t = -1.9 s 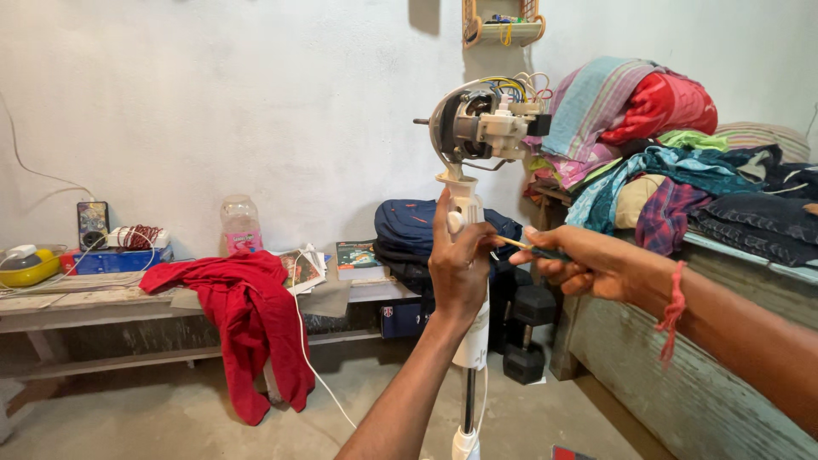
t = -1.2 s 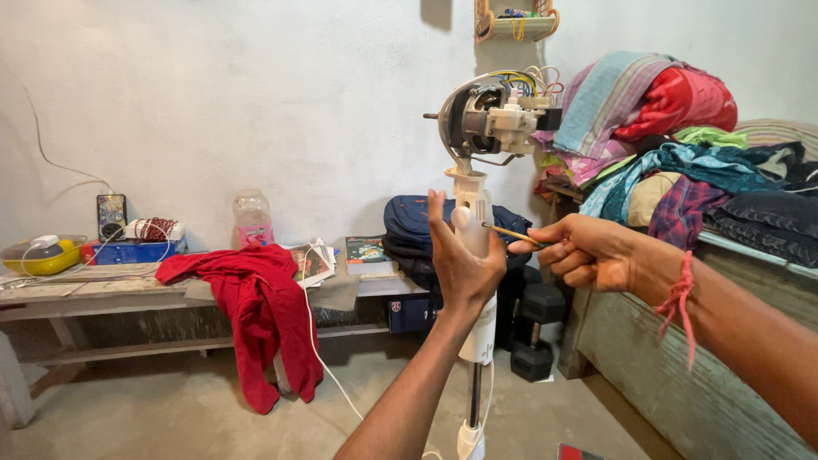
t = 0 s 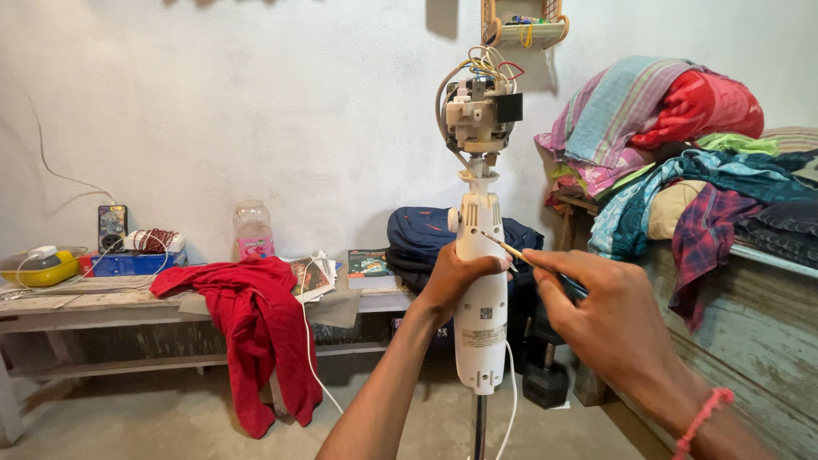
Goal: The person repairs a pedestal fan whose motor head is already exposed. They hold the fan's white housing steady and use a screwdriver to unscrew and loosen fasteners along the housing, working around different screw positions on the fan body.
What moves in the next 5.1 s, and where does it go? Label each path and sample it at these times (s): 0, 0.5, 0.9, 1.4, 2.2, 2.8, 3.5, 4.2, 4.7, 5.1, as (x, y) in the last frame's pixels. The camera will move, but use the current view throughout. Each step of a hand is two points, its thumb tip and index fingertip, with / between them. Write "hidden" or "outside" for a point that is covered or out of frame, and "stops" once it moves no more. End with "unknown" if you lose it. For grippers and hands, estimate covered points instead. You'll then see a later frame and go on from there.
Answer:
screwdriver with blue handle and yellow shaft: (534, 264) (496, 243) (491, 239) (487, 235) (485, 232) (495, 231) (486, 238) (487, 236) (507, 232) (517, 239)
left hand: (501, 264)/(503, 254) (495, 267)/(498, 251) (496, 265)/(498, 252) (501, 263)/(502, 252) (501, 263)/(501, 249) (500, 267)/(501, 250) (498, 263)/(498, 249) (497, 263)/(498, 250) (502, 255)/(463, 226) (509, 244)/(495, 230)
right hand: (543, 277)/(534, 253) (509, 259)/(499, 246) (507, 248)/(498, 239) (480, 259)/(502, 236) (498, 249)/(497, 234) (514, 235)/(505, 231) (505, 252)/(495, 241) (501, 249)/(500, 237) (519, 237)/(514, 230) (522, 239)/(513, 246)

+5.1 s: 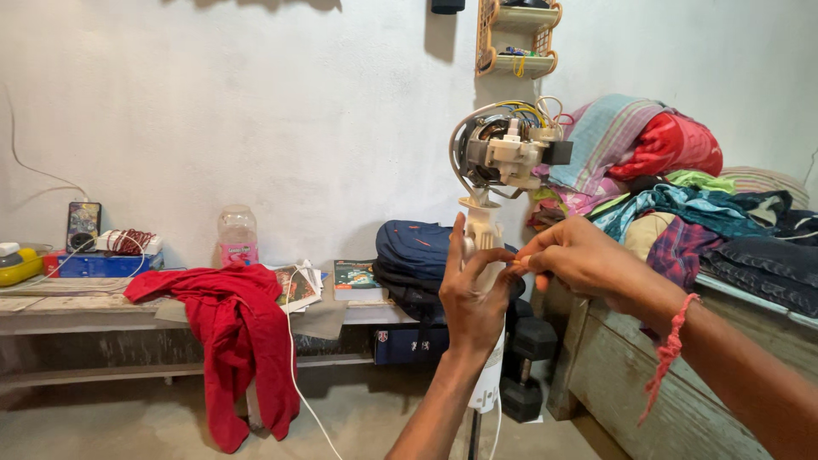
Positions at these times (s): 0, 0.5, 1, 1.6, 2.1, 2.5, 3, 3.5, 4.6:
screwdriver with blue handle and yellow shaft: (521, 264) (538, 265) (529, 264) (537, 259) (547, 272) (536, 270) (540, 264) stops
left hand: (516, 269)/(504, 256) (504, 259)/(508, 254) (502, 263)/(507, 253) (523, 266)/(498, 250) (507, 252)/(505, 254) (512, 261)/(502, 254) (502, 259)/(508, 250) (503, 258)/(506, 249) (516, 265)/(511, 247)
right hand: (527, 265)/(517, 270) (569, 290)/(549, 258) (536, 259)/(527, 237) (563, 260)/(559, 253) (577, 296)/(567, 266) (552, 274)/(575, 291) (566, 274)/(588, 284) (572, 287)/(571, 249) (583, 286)/(559, 265)

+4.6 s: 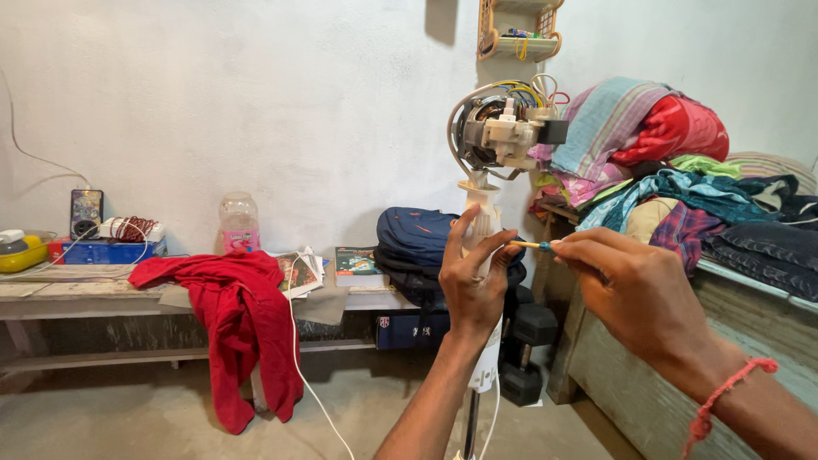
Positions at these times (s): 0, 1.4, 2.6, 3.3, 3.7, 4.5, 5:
screwdriver with blue handle and yellow shaft: (539, 245) (533, 246) (533, 249) (546, 259) (596, 296) (562, 342) (551, 351)
left hand: (514, 249)/(509, 231) (499, 241)/(503, 234) (509, 245)/(500, 235) (503, 248)/(462, 219) (504, 270)/(495, 261) (507, 269)/(498, 254) (506, 270)/(496, 260)
right hand: (579, 268)/(556, 248) (546, 248)/(577, 259) (563, 270)/(563, 253) (556, 270)/(564, 259) (614, 302)/(615, 296) (574, 351)/(577, 344) (553, 364)/(561, 353)

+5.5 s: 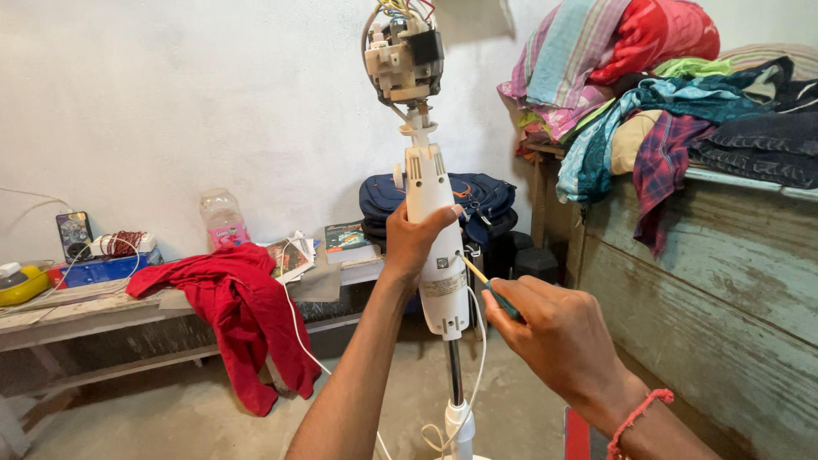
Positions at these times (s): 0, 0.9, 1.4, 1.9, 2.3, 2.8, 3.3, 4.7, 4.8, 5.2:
screwdriver with blue handle and yellow shaft: (488, 284) (506, 266) (500, 259) (514, 257) (516, 260) (526, 261) (521, 266) (510, 253) (509, 253) (511, 246)
left hand: (456, 212)/(449, 205) (488, 261)/(474, 245) (480, 258)/(470, 243) (479, 256)/(472, 245) (489, 277)/(463, 245) (490, 261)/(481, 246) (486, 260)/(479, 249) (477, 255)/(472, 245) (478, 253)/(472, 244) (489, 260)/(476, 241)
right hand: (487, 302)/(496, 287) (503, 266)/(506, 265) (518, 273)/(525, 262) (537, 256)/(549, 264) (535, 253)/(548, 276) (543, 257)/(552, 273) (536, 247)/(545, 288) (526, 227)/(519, 246) (532, 229)/(529, 239) (532, 235)/(540, 252)

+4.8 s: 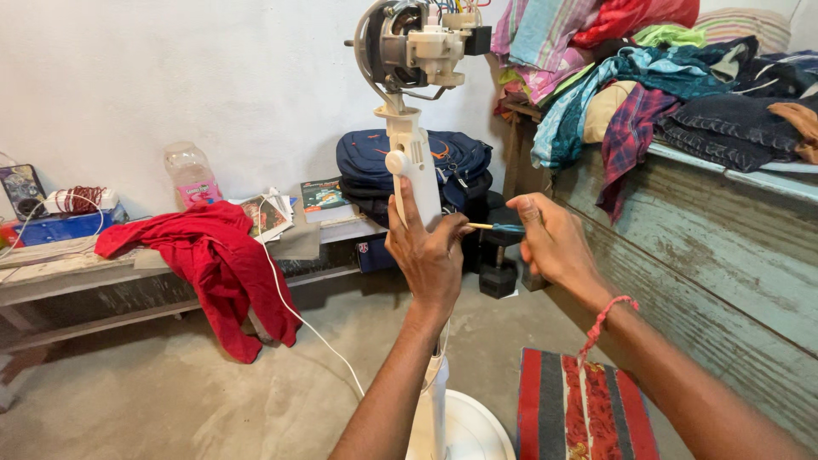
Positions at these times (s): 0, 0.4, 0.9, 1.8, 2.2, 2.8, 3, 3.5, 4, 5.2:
screwdriver with blue handle and yellow shaft: (493, 227) (496, 222) (495, 226) (492, 232) (493, 223) (480, 238) (479, 234) (490, 250) (501, 261) (448, 259)
left hand: (465, 226)/(460, 219) (475, 234)/(464, 217) (465, 224)/(462, 219) (458, 228)/(461, 225) (453, 226)/(392, 188) (444, 236)/(435, 214) (445, 236)/(434, 213) (448, 239)/(435, 212) (443, 240)/(447, 207) (446, 232)/(428, 216)
right hand: (516, 207)/(512, 214) (515, 213)/(521, 227) (516, 237)/(519, 217) (519, 245)/(515, 221) (510, 235)/(512, 223) (487, 250)/(487, 242) (489, 234)/(492, 245) (498, 242)/(486, 255) (510, 252)/(495, 266) (450, 267)/(448, 249)

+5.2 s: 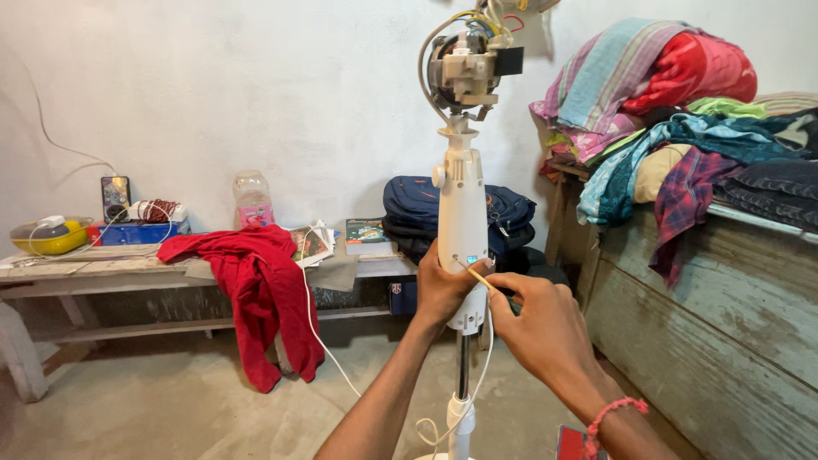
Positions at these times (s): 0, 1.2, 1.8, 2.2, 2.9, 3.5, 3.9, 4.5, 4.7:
screwdriver with blue handle and yellow shaft: (488, 284) (467, 267) (472, 266) (481, 271) (502, 271) (497, 270) stops
left hand: (487, 264)/(469, 248) (487, 261)/(470, 245) (476, 272)/(440, 235) (478, 275)/(478, 262) (484, 268)/(471, 256) (480, 266)/(472, 245) (473, 262)/(470, 253) (469, 263)/(467, 253) (464, 263)/(469, 254)
right hand: (489, 291)/(488, 275) (478, 288)/(473, 275) (485, 277)/(482, 270) (485, 272)/(493, 273) (510, 277)/(515, 278) (514, 283)/(523, 281) (505, 289)/(520, 280) (502, 265)/(518, 287) (503, 292)/(509, 270)

